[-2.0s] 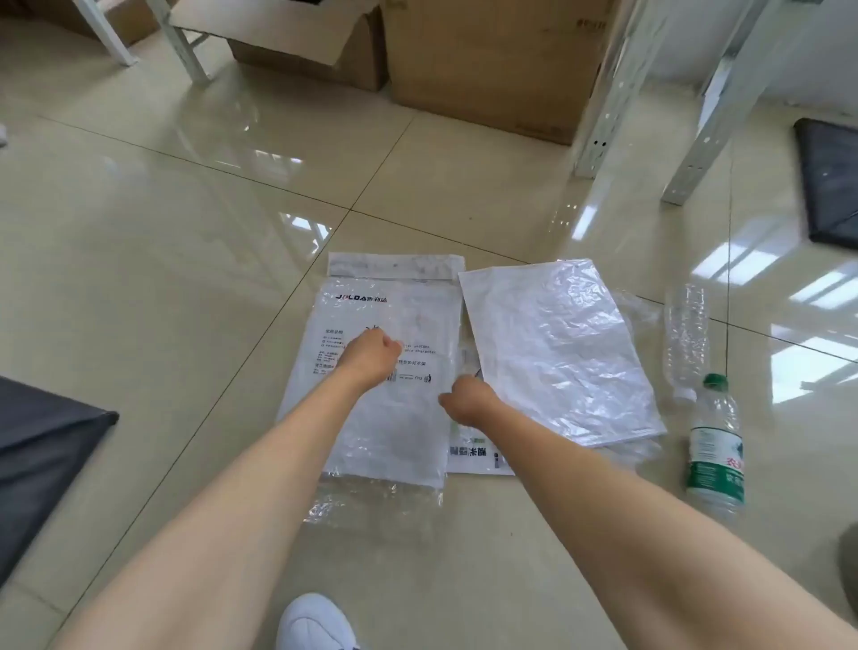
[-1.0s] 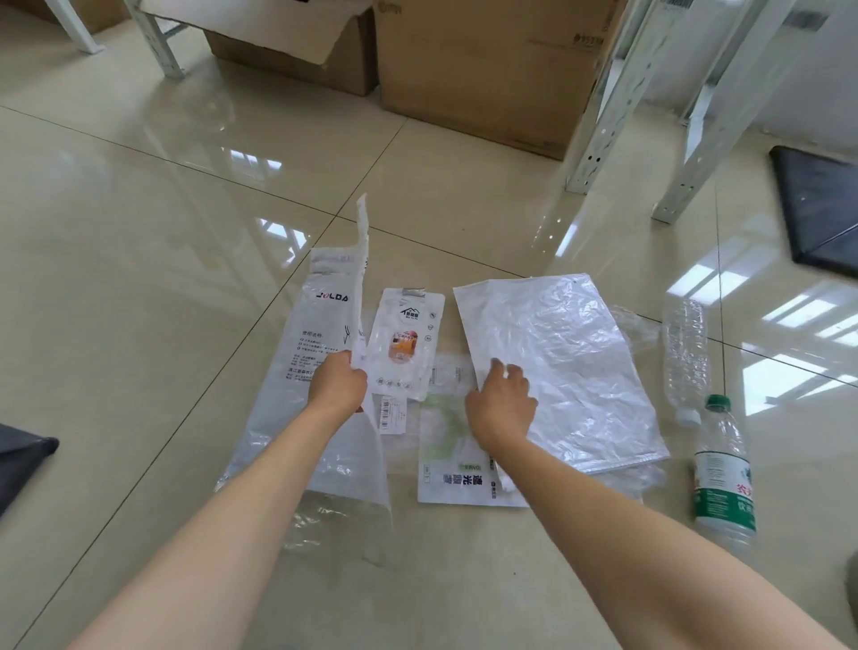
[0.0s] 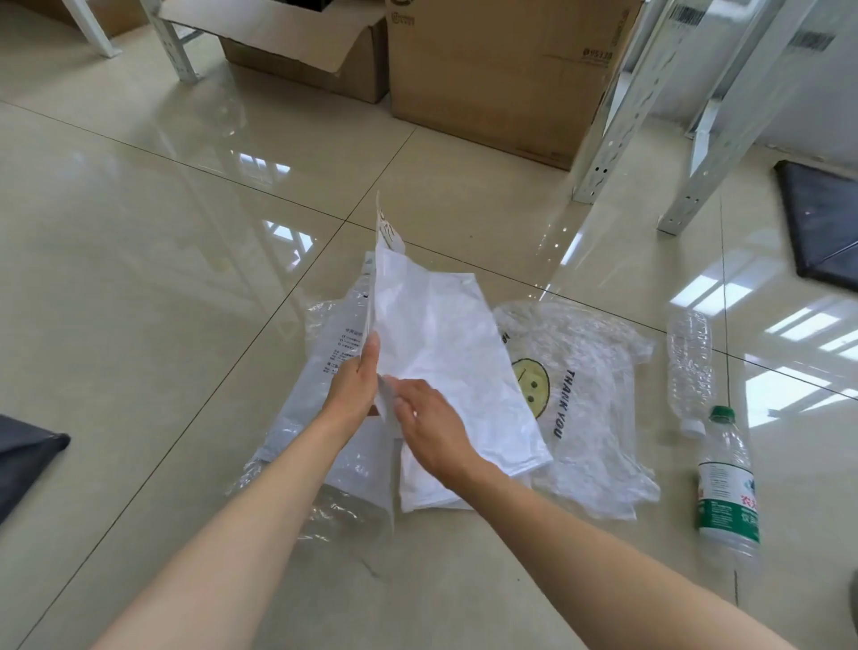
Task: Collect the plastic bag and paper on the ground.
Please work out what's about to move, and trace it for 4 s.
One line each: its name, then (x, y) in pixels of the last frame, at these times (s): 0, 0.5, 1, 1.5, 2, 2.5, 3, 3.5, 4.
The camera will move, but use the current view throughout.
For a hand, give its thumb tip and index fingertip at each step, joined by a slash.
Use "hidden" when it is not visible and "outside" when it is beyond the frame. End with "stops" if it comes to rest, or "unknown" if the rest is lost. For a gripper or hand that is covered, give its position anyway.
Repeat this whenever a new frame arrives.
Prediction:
large white JOLOA printed plastic bag: (328, 395) (262, 374) (269, 388) (291, 407) (234, 354) (225, 365) (223, 363) (267, 420) (240, 428)
glossy white plastic bag: (449, 375) (362, 399) (378, 398) (371, 416) (321, 430) (310, 435) (314, 439) (319, 446) (324, 453)
smiley THANK YOU plastic bag: (576, 399) (558, 391) (539, 380) (362, 356) (323, 363) (314, 368) (312, 369) (320, 346) (301, 360)
clear crinkled plastic wrap: hidden hidden hidden hidden (426, 423) (429, 434) (412, 391) (398, 361) (317, 339)
left hand: (379, 334)/(392, 375) (285, 366)/(287, 360) (313, 357)/(317, 386) (326, 339)/(325, 365) (248, 345)/(251, 347) (239, 354)/(243, 354) (239, 357)/(242, 360) (288, 335)/(297, 351) (280, 380)/(273, 383)
right hand: (400, 396)/(381, 380) (483, 405)/(505, 378) (495, 359)/(486, 349) (344, 389)/(338, 365) (459, 418)/(470, 396) (444, 407)/(472, 393) (457, 366)/(454, 366) (310, 396)/(317, 406) (303, 408)/(306, 410)

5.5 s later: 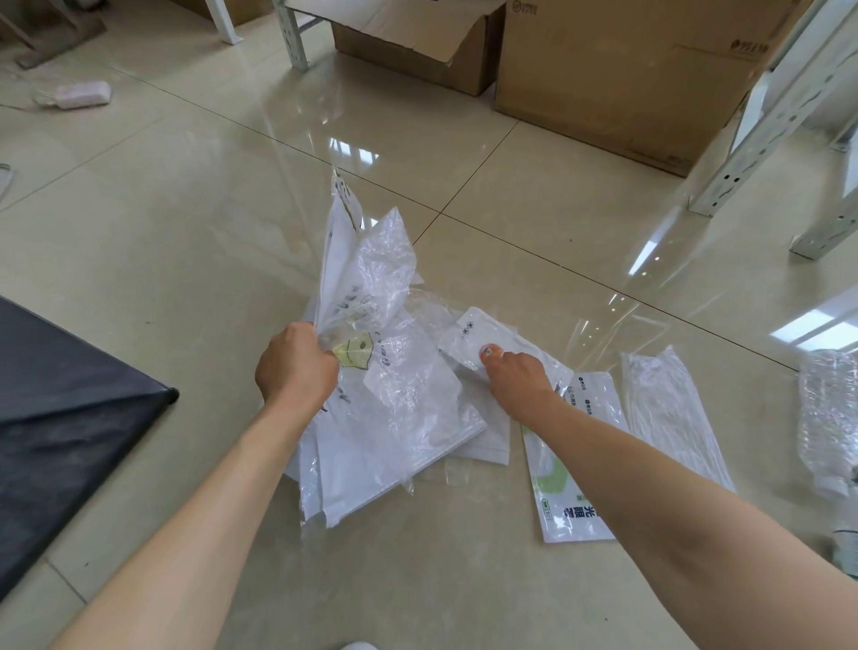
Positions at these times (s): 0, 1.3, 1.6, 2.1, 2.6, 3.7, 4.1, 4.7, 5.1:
large white JOLOA printed plastic bag: (315, 375) (316, 359) (303, 356) (298, 380) (311, 412) (260, 377) (325, 418) (387, 375) (414, 364)
glossy white plastic bag: (382, 436) (395, 436) (361, 425) (376, 425) (387, 436) (360, 428) (416, 442) (475, 412) (506, 411)
clear crinkled plastic wrap: (386, 322) (358, 268) (357, 271) (360, 288) (361, 281) (338, 298) (383, 283) (460, 273) (504, 281)
small white packet with orange picture: (493, 352) (362, 367) (326, 386) (332, 402) hidden hidden hidden hidden hidden
translucent white flat pouch: (476, 409) (476, 409) (476, 409) (448, 380) (280, 411) (309, 421) hidden hidden hidden
small clear bag with label: hidden hidden hidden (462, 386) (462, 386) (461, 371) (381, 365) (468, 363) (530, 373)
white and green printed packet: (576, 456) (576, 456) (576, 456) (576, 456) (576, 456) (576, 456) (576, 456) (596, 447) (584, 408)
left hand: (311, 348)/(314, 356) (351, 350)/(346, 352) (296, 342)/(292, 349) (303, 360)/(300, 362) (349, 334)/(345, 367) (268, 375)/(274, 379) (364, 352)/(369, 360) (405, 355)/(409, 344) (443, 354)/(453, 344)
right hand: (511, 372)/(496, 351) (379, 386)/(344, 385) (465, 411)/(475, 374) (508, 392)/(509, 396) (380, 407)/(364, 360) (487, 382)/(480, 380) (370, 403)/(385, 361) (533, 437)/(582, 408) (570, 383)/(563, 396)

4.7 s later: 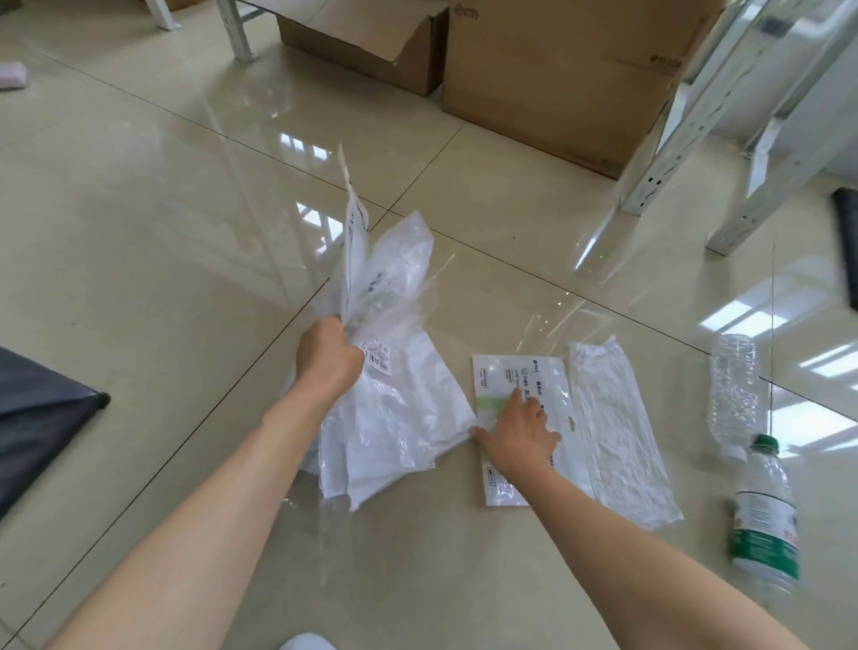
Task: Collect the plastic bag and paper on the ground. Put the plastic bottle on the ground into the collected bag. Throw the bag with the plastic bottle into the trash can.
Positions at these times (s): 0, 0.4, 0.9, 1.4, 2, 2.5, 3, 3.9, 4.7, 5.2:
large white JOLOA printed plastic bag: (328, 369) (355, 358) (416, 382) (444, 362) (552, 394) (609, 412) (627, 420) (563, 395) (722, 377) outside
glossy white plastic bag: (416, 402) (445, 400) (489, 423) (547, 414) (635, 432) (699, 488) (721, 499) (677, 462) (754, 431) outside
clear crinkled plastic wrap: (398, 268) (439, 275) (478, 270) (529, 281) (613, 287) (716, 312) (732, 346) hidden hidden hidden
small clear bag with label: (379, 348) (438, 355) hidden hidden hidden hidden hidden hidden hidden hidden
white and green printed packet: (527, 429) (514, 392) (505, 365) (551, 377) (676, 408) (800, 439) (810, 467) hidden hidden hidden
narrow wrinkled white plastic bag: (619, 432) (619, 432) (619, 432) (616, 429) (581, 390) (661, 429) (689, 452) hidden hidden hidden
water bottle with green cap and label: (766, 520) (766, 520) (766, 520) (766, 520) (766, 520) (754, 492) (747, 476) (603, 416) (694, 392) outside
clear bottle with white cap: (733, 395) (733, 395) (733, 395) (733, 395) (733, 395) (733, 395) (733, 395) (739, 384) (756, 393) outside
left hand: (346, 349)/(350, 338) (383, 347)/(393, 337) (459, 366)/(452, 341) (471, 360)/(476, 353) (596, 372)/(602, 361) (640, 388)/(634, 383) (660, 417)/(662, 410) (666, 418)/(615, 380) (794, 407)/(740, 359) outside
right hand: (475, 424)/(521, 395) (507, 371)/(502, 384) (458, 366)/(463, 329) (602, 436)/(603, 417) (579, 377)/(574, 349) (776, 495)/(804, 480) (776, 489)/(815, 490) (752, 412)/(749, 392) (755, 409)/(785, 393) outside

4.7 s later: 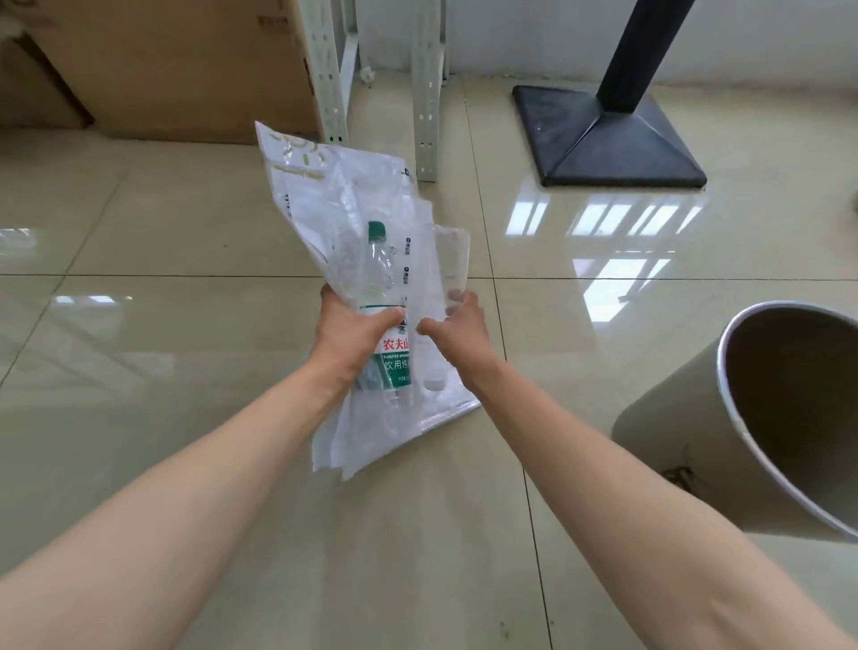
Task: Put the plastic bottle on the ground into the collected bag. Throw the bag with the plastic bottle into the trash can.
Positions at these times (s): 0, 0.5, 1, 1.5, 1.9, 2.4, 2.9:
large white JOLOA printed plastic bag: (355, 315) (681, 34) outside outside (822, 323) (750, 373) (753, 367)
glossy white plastic bag: (402, 348) outside outside outside (795, 303) (747, 355) (743, 356)
water bottle with green cap and label: (385, 328) (715, 197) outside outside (775, 448) (705, 471) (711, 469)
clear bottle with white cap: (445, 302) (784, 123) outside outside outside (785, 477) (785, 477)
left hand: (407, 316)/(377, 288) (818, 155)/(774, 100) outside outside (817, 469)/(797, 408) (736, 468)/(671, 434) (747, 468)/(673, 422)
right hand: (419, 323)/(449, 295) (768, 121)/(794, 114) outside outside outside (832, 395)/(812, 387) (838, 415)/(825, 372)

